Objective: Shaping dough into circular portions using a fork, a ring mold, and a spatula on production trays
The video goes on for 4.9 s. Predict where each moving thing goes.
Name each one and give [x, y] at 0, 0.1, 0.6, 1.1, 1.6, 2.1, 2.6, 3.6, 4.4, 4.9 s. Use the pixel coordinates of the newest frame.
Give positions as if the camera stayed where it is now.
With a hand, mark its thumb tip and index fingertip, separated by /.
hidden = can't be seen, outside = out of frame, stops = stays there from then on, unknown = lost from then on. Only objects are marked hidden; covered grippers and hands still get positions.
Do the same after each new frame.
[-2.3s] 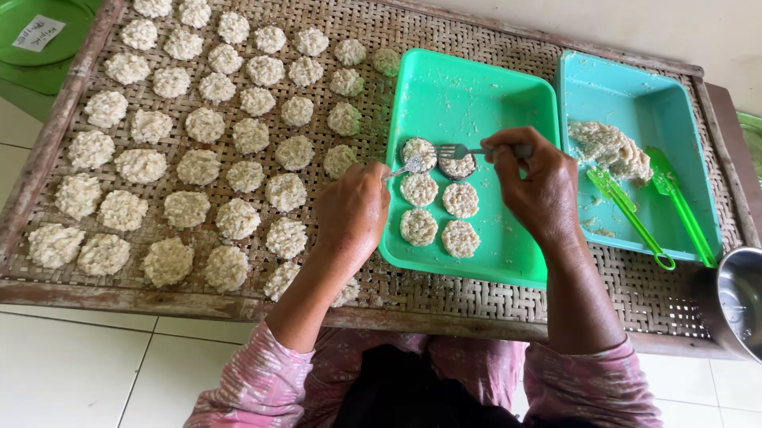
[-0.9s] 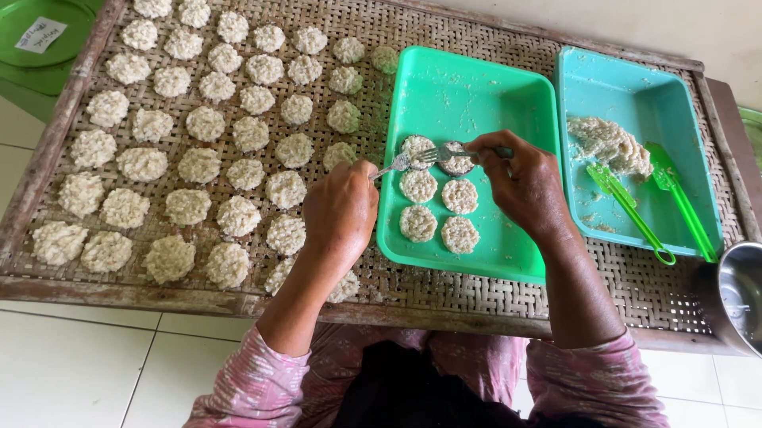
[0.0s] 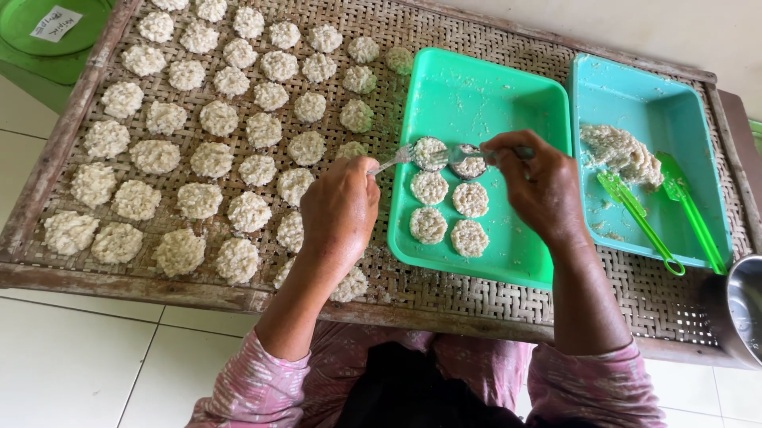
metal fork: [385, 165] [393, 168] [397, 168] [407, 159] [408, 171] [395, 157] [388, 161] [441, 177] [448, 172] [453, 162]
metal fork: [479, 153] [483, 151] [473, 146] [482, 133] [501, 151] [490, 153] [478, 133] [537, 161] [548, 158] [537, 142]
left hand: [365, 178]/[368, 167] [376, 178]/[378, 169] [381, 178]/[382, 170] [394, 168]/[395, 164] [395, 183]/[397, 174] [376, 170]/[380, 160] [371, 176]/[374, 164] [427, 187]/[429, 179] [435, 181]/[437, 173] [441, 171]/[443, 163]
right hand: [501, 153]/[488, 149] [512, 150]/[498, 147] [497, 145]/[485, 139] [503, 133]/[491, 127] [521, 149]/[506, 144] [509, 152]/[497, 147] [497, 130]/[485, 126] [560, 155]/[547, 152] [575, 154]/[562, 148] [556, 138]/[548, 132]

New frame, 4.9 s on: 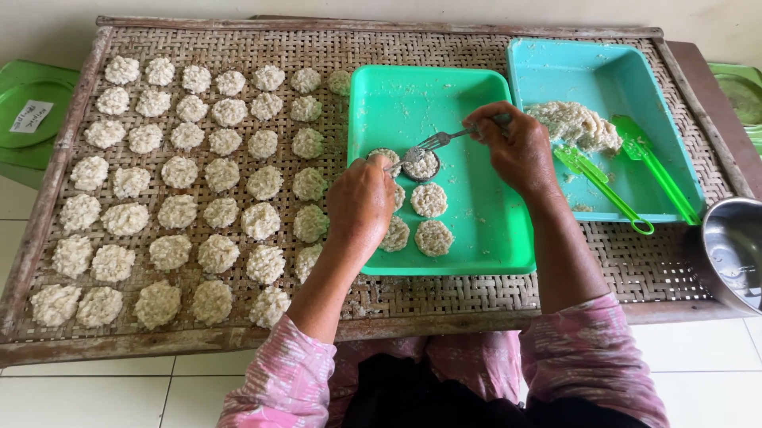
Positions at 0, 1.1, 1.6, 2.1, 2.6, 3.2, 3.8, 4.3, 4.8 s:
metal fork: [394, 166] [390, 173] [387, 172] [384, 174] [393, 180] [384, 210] [347, 224] [356, 245] [376, 261]
metal fork: [463, 132] [469, 137] [469, 151] [472, 145] [473, 150] [448, 131] [324, 272] [328, 293] [348, 306]
left hand: [383, 177]/[386, 170] [378, 186]/[381, 178] [374, 184]/[377, 178] [371, 186]/[375, 178] [378, 193]/[382, 183] [359, 230]/[370, 216] [327, 275]/[355, 273] [347, 290]/[359, 282] [364, 296]/[375, 285]
right hand: [480, 125]/[470, 121] [485, 140]/[473, 133] [484, 151]/[474, 145] [492, 142]/[480, 138] [492, 144]/[481, 141] [484, 158]/[467, 147] [363, 331]/[334, 315] [367, 162]/[357, 120] [366, 170]/[356, 121]

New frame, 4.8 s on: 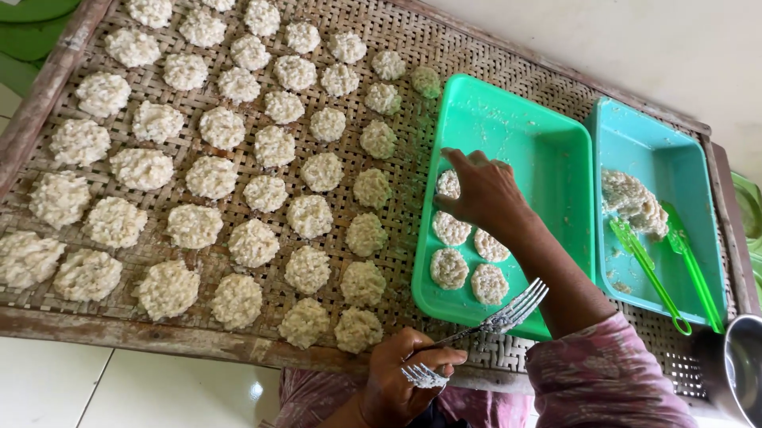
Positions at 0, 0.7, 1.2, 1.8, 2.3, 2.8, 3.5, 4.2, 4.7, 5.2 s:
dark ring mold: [452, 185] [456, 188] [463, 181] [461, 150] [457, 154] stops
left hand: [452, 370]/[460, 357] [450, 365]/[458, 353] [453, 364]/[459, 353] [450, 366]/[459, 353] [449, 365]/[458, 353] [451, 370]/[458, 357] [449, 373]/[456, 359] [453, 381]/[458, 367] [452, 378]/[451, 373] [450, 378]/[448, 373]
right hand: [438, 202]/[443, 146] [462, 171]/[452, 167] [466, 170]/[454, 164] [478, 148]/[479, 136] [475, 149]/[475, 140] [488, 191]/[492, 163] [475, 223]/[490, 184] [476, 224]/[485, 173] [477, 222]/[491, 182] [485, 218]/[491, 173]

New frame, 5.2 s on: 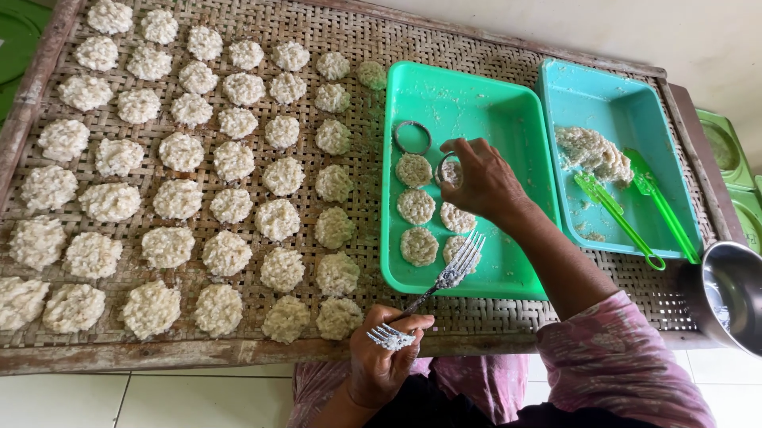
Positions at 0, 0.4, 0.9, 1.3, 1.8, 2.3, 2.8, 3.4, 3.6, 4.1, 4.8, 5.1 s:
metal fork: [394, 338] [392, 341] [391, 340] [384, 342] [384, 338] [380, 335] [382, 349] [388, 320] [388, 319] [391, 323] stops
dark ring mold: [454, 171] [465, 135] [452, 143] stops
lime green spatula: [617, 216] [617, 216] [617, 216] [617, 216] [621, 214] [615, 161] [590, 172] [596, 157] [602, 155] [627, 179] [657, 189] [648, 205]
left hand: [423, 337]/[422, 333] [422, 336]/[429, 323] [423, 333]/[430, 321] [417, 333]/[427, 320] [416, 331]/[426, 321] [411, 325]/[423, 316] [410, 338]/[423, 320] [418, 318]/[426, 309] stops
right hand: [447, 189]/[445, 146] [456, 153]/[461, 105] [447, 153]/[450, 126] [493, 149]/[492, 123] [626, 232]/[629, 214] [620, 172]/[624, 154] [598, 175]/[592, 162] [605, 165]/[599, 148] [614, 169]/[610, 149] [640, 199]/[639, 173] [674, 215]/[671, 187] [668, 224]/[658, 199]

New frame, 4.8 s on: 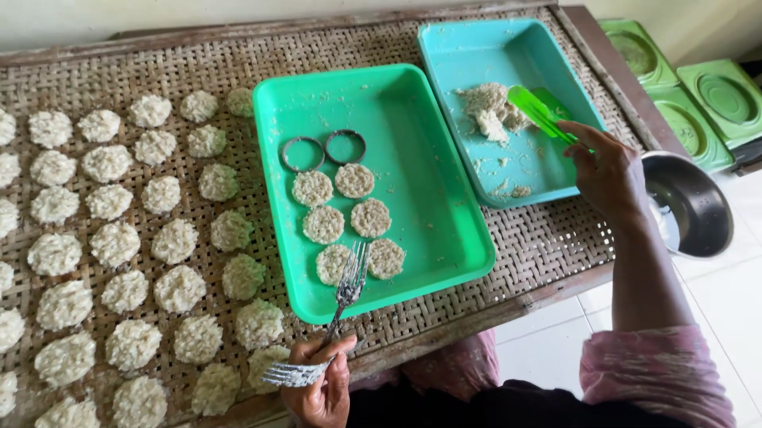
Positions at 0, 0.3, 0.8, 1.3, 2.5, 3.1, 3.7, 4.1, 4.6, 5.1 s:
metal fork: [337, 316] [337, 319] [341, 322] [347, 323] [351, 326] [250, 290] [244, 194] [252, 190] [253, 185] [259, 176]
metal fork: [311, 372] [311, 376] [313, 381] [320, 384] [325, 382] [227, 348] [242, 212] [249, 201] [245, 204] [245, 192]
lime green spatula: [555, 130] [553, 148] [522, 136] [521, 145] [494, 153] [422, 134] [322, 174] [327, 173] [331, 178] [576, 167]
small dough portion: hidden hidden hidden hidden [458, 119] [362, 89] [293, 155] stops
left hand: [341, 357]/[350, 345] [342, 357]/[350, 345] [345, 357]/[351, 343] [351, 359]/[356, 344] [352, 361]/[357, 347] [248, 355]/[268, 341] [239, 206]/[257, 220] [245, 200]/[264, 210] [254, 196]/[260, 207] [255, 191]/[267, 200]
right hand: [576, 152]/[564, 125] [574, 163]/[559, 139] [540, 150]/[526, 126] [548, 161]/[532, 140] [501, 159]/[494, 149] [438, 157]/[428, 116] [357, 182]/[331, 163] [361, 179]/[337, 161] [356, 184]/[335, 168] [584, 175]/[586, 163]

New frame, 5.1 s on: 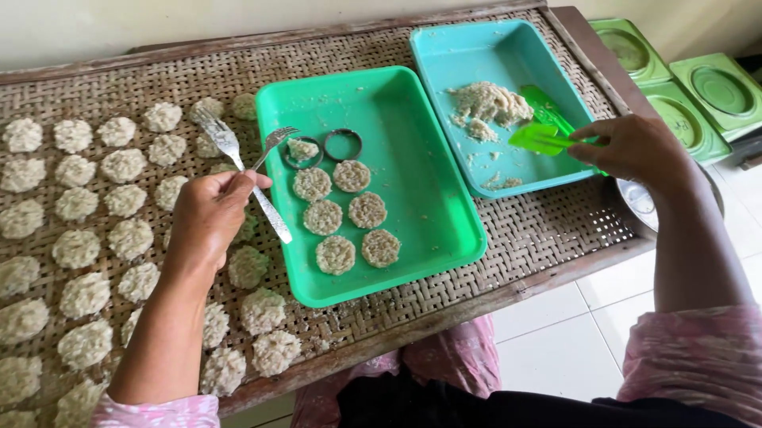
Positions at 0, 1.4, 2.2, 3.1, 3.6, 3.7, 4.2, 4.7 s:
metal fork: [258, 163] [258, 169] [269, 162] [304, 151] [307, 162] [306, 162] [301, 135] [329, 80]
metal fork: [246, 177] [243, 184] [258, 181] [295, 168] [301, 174] [299, 174] [292, 156] [312, 104]
lime green spatula: [566, 145] [526, 111] [494, 117] [383, 145] [382, 138] [383, 137] [505, 127] [530, 141]
small dough portion: hidden [490, 79] [446, 75] [334, 138] stops
left hand: [255, 176]/[267, 185] [252, 187]/[266, 195] [264, 178]/[278, 187] [298, 167]/[311, 174] [304, 174]/[318, 180] [301, 173]/[315, 180] [297, 155]/[313, 163] [328, 113]/[346, 113]
right hand: [576, 153]/[579, 143] [537, 121]/[528, 106] [507, 126]/[498, 109] [400, 153]/[386, 141] [399, 148]/[385, 134] [400, 149]/[386, 132] [505, 148]/[524, 141] [369, 152]/[358, 148]

